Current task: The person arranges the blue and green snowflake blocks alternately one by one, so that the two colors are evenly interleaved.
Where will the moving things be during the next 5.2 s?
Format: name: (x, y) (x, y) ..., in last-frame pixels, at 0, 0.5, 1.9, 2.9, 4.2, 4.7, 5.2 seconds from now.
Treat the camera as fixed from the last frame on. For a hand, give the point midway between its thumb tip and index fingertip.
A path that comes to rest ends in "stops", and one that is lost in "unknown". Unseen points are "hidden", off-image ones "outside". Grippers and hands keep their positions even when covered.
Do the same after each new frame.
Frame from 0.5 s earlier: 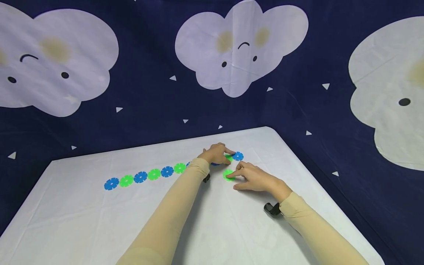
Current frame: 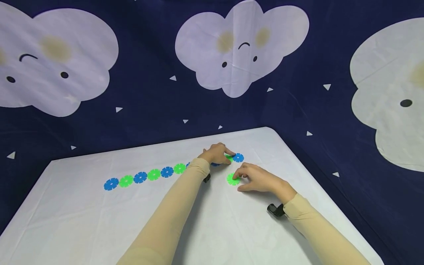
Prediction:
green snowflake block: (233, 180) (234, 179) (235, 183) (256, 161) (250, 159) (250, 159) hidden
right hand: (236, 186) (235, 183) (235, 185) (256, 163) (249, 160) (249, 160) unknown

